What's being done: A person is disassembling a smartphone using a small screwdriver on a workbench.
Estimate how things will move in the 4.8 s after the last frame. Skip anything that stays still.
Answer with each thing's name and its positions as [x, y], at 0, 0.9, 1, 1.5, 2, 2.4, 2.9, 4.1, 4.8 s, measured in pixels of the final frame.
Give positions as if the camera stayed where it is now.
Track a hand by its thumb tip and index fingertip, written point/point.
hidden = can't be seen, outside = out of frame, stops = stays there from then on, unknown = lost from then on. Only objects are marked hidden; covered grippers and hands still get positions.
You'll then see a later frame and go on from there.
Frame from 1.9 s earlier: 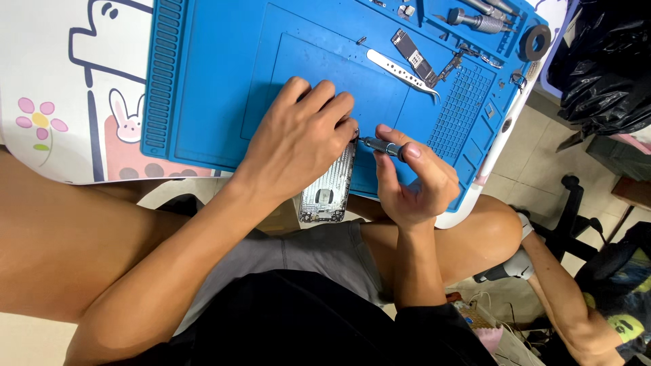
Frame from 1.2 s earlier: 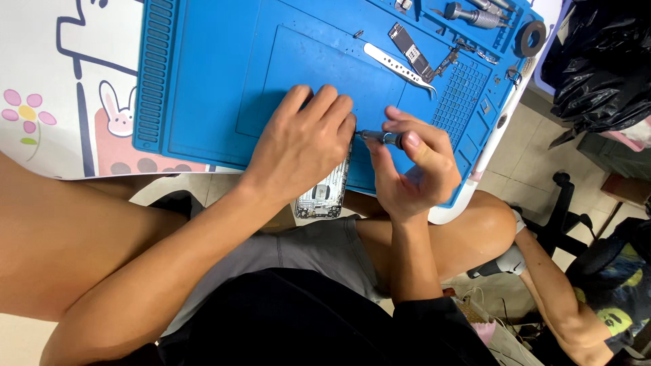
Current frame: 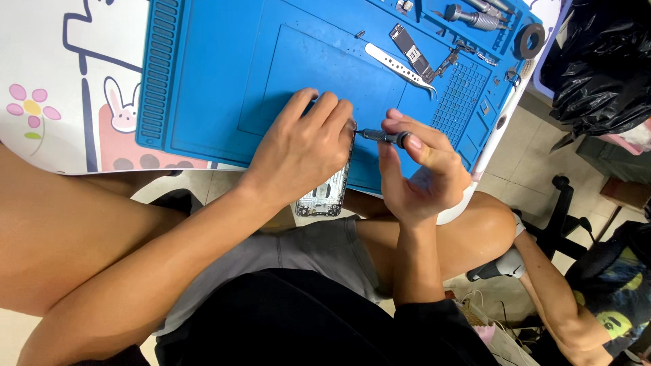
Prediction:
blue-grey precision screwdriver: [384, 136] [421, 131] [422, 131] [393, 138] [385, 146] [410, 149] [428, 151] [428, 155] [399, 217]
left hand: [343, 114]/[333, 139] [332, 108]/[333, 126] [334, 111]/[334, 125] [332, 140]/[345, 119] [333, 141]/[340, 123] [355, 146]/[348, 143] [359, 151]/[359, 145] [366, 148]/[363, 142] [362, 164]/[363, 161]
right hand: [384, 138]/[408, 142] [417, 135]/[467, 133] [416, 135]/[468, 132] [387, 140]/[427, 144] [379, 150]/[413, 161] [405, 153]/[456, 157] [432, 158]/[484, 153] [432, 163]/[481, 161] [389, 227]/[430, 257]

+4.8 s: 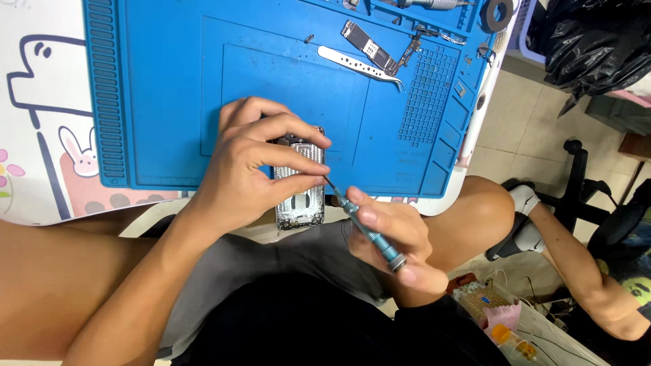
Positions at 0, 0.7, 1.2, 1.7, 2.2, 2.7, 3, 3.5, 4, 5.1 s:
blue-grey precision screwdriver: [368, 230] [364, 204] [361, 189] [353, 184] [370, 158] [465, 147] [469, 150] [451, 142] [435, 153] [359, 232]
left hand: [329, 177]/[328, 175] [333, 165]/[325, 167] [329, 159]/[324, 169] [317, 155]/[307, 174] [314, 153]/[308, 139] [313, 141]/[307, 146] [313, 139]/[308, 144] [313, 138]/[307, 143] [341, 161]/[331, 155] [333, 175]/[342, 166]
right hand: [361, 240]/[400, 269] [397, 203]/[408, 206] [328, 175]/[334, 169] [323, 171]/[320, 175] [353, 145]/[351, 144] [464, 152]/[488, 112] [489, 151]/[506, 143] [462, 145]/[480, 141] [466, 156]/[480, 148] [373, 240]/[377, 287]

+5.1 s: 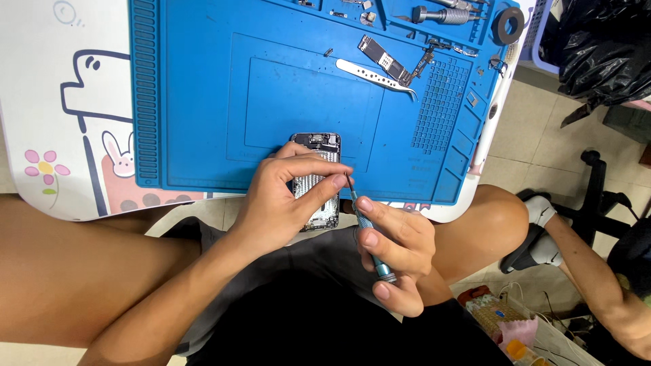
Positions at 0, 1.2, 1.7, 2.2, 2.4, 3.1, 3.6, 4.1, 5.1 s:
blue-grey precision screwdriver: [368, 232] [402, 183] [400, 181] [398, 178] [411, 175] [375, 154] [378, 152] [373, 155] [366, 155]
left hand: [343, 178]/[352, 170] [340, 177]/[344, 173] [339, 176]/[343, 172] [337, 172]/[340, 168] [343, 177]/[342, 163] [325, 150]/[324, 140] [330, 142]/[330, 131] [328, 137]/[316, 145] [327, 138]/[319, 143]
right hand: [381, 241]/[384, 284] [425, 194]/[450, 190] [421, 191]/[446, 188] [386, 186]/[445, 180] [406, 180]/[463, 173] [371, 159]/[407, 156] [373, 156]/[412, 154] [368, 158]/[405, 157] [362, 157]/[391, 157]

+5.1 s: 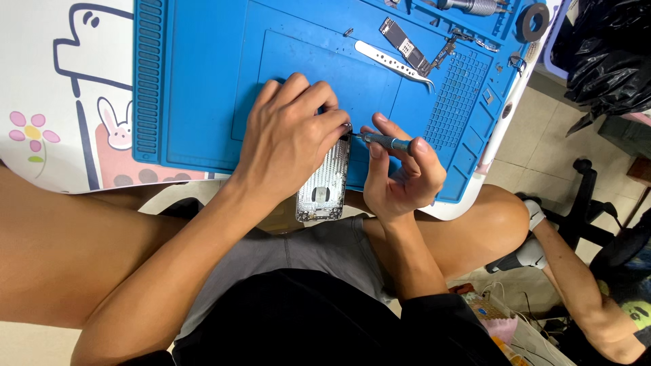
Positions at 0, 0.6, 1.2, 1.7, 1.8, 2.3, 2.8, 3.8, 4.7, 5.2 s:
blue-grey precision screwdriver: [387, 142] [365, 141] [370, 141] [374, 141] [370, 136] [365, 140] [363, 136] [363, 138] stops
right hand: [380, 144]/[416, 146] [367, 140]/[384, 148] [373, 136]/[391, 145] [372, 133]/[398, 142] [389, 138]/[396, 137] [375, 148]/[382, 144] [373, 140]/[382, 136] [373, 140]/[381, 142] [371, 142]/[384, 145] [367, 143]/[377, 151]

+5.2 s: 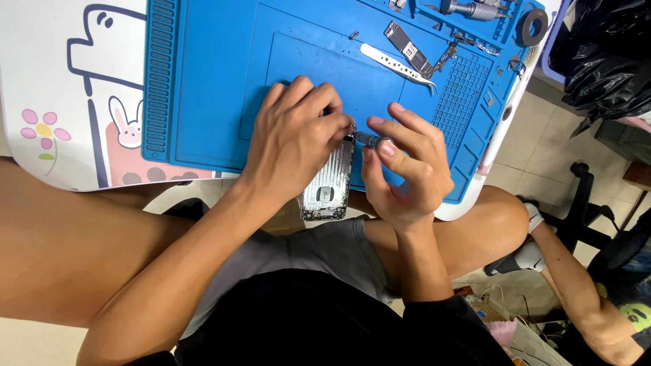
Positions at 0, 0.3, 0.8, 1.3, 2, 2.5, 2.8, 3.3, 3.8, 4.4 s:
blue-grey precision screwdriver: [370, 140] [373, 137] [369, 140] [372, 143] [371, 144] [376, 140] [402, 133] [446, 130] [481, 129] [493, 143]
left hand: [343, 119]/[341, 130] [346, 118]/[340, 130] [345, 119]/[341, 131] [349, 119]/[341, 132] [344, 121]/[346, 126] [351, 127]/[344, 128] [352, 126]/[344, 129] [370, 156]/[371, 132] [382, 127]/[379, 127] [351, 178]/[369, 117]
right hand: [372, 142]/[383, 149] [371, 139]/[394, 144] [371, 151]/[383, 150] [373, 146]/[388, 154] [377, 146]/[387, 153] [376, 137]/[397, 147] [397, 138]/[436, 132] [452, 136]/[492, 116] [491, 134]/[531, 124] [508, 142]/[545, 125]

